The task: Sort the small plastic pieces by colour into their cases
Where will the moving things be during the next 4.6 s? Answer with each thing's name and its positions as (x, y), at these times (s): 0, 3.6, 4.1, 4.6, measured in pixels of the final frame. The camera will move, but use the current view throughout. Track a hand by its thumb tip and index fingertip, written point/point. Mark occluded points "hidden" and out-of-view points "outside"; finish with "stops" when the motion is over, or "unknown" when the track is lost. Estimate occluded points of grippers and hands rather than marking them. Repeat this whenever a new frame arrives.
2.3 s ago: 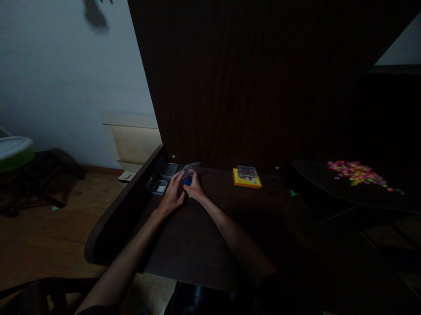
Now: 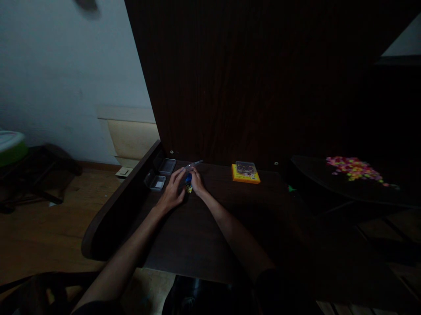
small blue plastic pieces: (188, 179) (190, 189) stops
right hand: (190, 171)/(186, 169) (184, 180)/(182, 173) (186, 178)/(183, 173) unknown

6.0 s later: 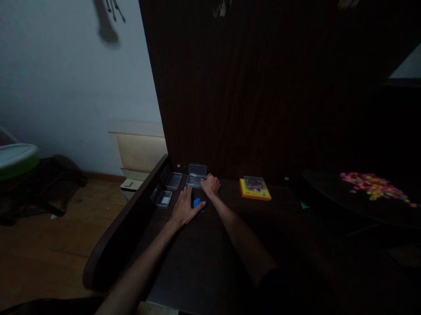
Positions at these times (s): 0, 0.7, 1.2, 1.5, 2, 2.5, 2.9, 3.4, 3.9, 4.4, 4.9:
clear plastic hinged case: (255, 183) (253, 183) (254, 183) (254, 184) (231, 198) (201, 206) (192, 207) (184, 202) (190, 192) (187, 187) (192, 188)
left hand: (204, 204)/(192, 188) (207, 214)/(206, 200) (203, 209)/(205, 196) (206, 206)/(208, 203) (221, 211)/(210, 186) (209, 214)/(206, 195) (198, 214)/(196, 194) (190, 209)/(186, 189) (188, 209)/(182, 184) (183, 200)/(183, 181) (184, 202)/(190, 183)
right hand: (204, 180)/(206, 179) (249, 186)/(244, 177) (254, 189)/(247, 177) (254, 190)/(248, 178) (234, 206)/(226, 194) (210, 212)/(205, 202) (201, 210)/(196, 202) (192, 205)/(187, 198) (192, 171)/(193, 171) (183, 191)/(191, 180) (187, 193)/(194, 180)

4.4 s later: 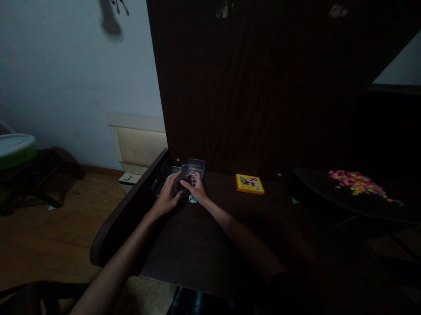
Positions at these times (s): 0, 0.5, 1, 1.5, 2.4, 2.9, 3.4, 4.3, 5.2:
clear plastic hinged case: (186, 179) (190, 180) (192, 178) (192, 178) (193, 180) (195, 181) (196, 182) (197, 184) (200, 186)
left hand: (182, 191)/(182, 173) (182, 193)/(189, 175) stops
right hand: (182, 183)/(190, 173) (185, 185)/(193, 173) (183, 188)/(194, 172) (188, 186)/(193, 174) (192, 181)/(192, 180) (192, 181)/(192, 181) unknown

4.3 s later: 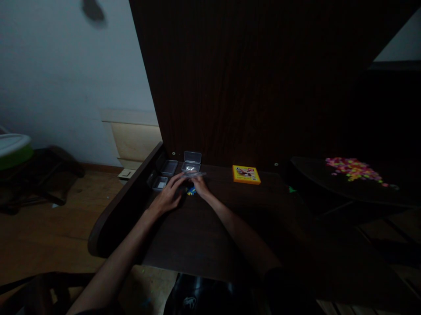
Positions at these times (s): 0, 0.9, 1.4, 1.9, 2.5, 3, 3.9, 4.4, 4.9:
clear plastic hinged case: (193, 177) (196, 179) (200, 181) (197, 179) (190, 170) (211, 169) (211, 165) stops
left hand: (180, 192)/(187, 177) (180, 192)/(195, 178) (179, 194)/(198, 185) (180, 194)/(193, 179) (185, 183)/(181, 164) (201, 188)/(196, 172) (200, 190)/(199, 183) (199, 191)/(199, 180) (200, 190)/(198, 176)
right hand: (190, 177)/(187, 176) (194, 176)/(188, 175) (192, 174)/(187, 175) (192, 174)/(187, 177) (194, 179)/(195, 167) (213, 182)/(214, 184) (212, 175)/(214, 175) (212, 176)/(215, 172) (243, 178)/(244, 168)

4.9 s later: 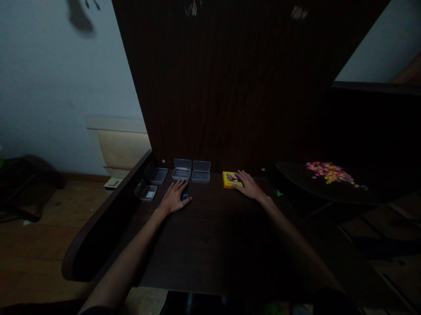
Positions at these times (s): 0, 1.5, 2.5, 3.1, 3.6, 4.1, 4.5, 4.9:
yellow hinged case: (235, 180) (235, 194) (232, 190) (213, 176) (197, 177) (188, 185) (200, 182) (212, 180)
small green plastic pieces: hidden (233, 197) (221, 192) (200, 179) (185, 188) (180, 193) (180, 195) (180, 197)
left hand: (191, 198)/(188, 183) (229, 221)/(220, 197) (218, 215)/(206, 181) (188, 204)/(176, 180) (188, 200)/(175, 180) (189, 197)/(173, 176) (187, 196)/(177, 179) (190, 199)/(183, 183)
right hand: (233, 184)/(234, 174) (238, 186)/(238, 192) (237, 190)/(236, 187) (212, 181)/(211, 182) (195, 184)/(196, 187) (187, 191)/(187, 195) unknown

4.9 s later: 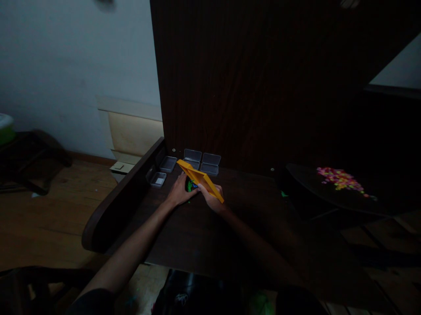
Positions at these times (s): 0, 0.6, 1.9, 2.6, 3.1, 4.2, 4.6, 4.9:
yellow hinged case: (223, 173) (241, 172) (243, 176) (236, 172) stops
left hand: (198, 189)/(192, 173) (200, 193)/(196, 177) (228, 191)/(230, 191) (227, 186)/(228, 189) (226, 185)/(227, 188) (225, 185)/(228, 183) (223, 188)/(227, 181) (218, 198)/(222, 192)

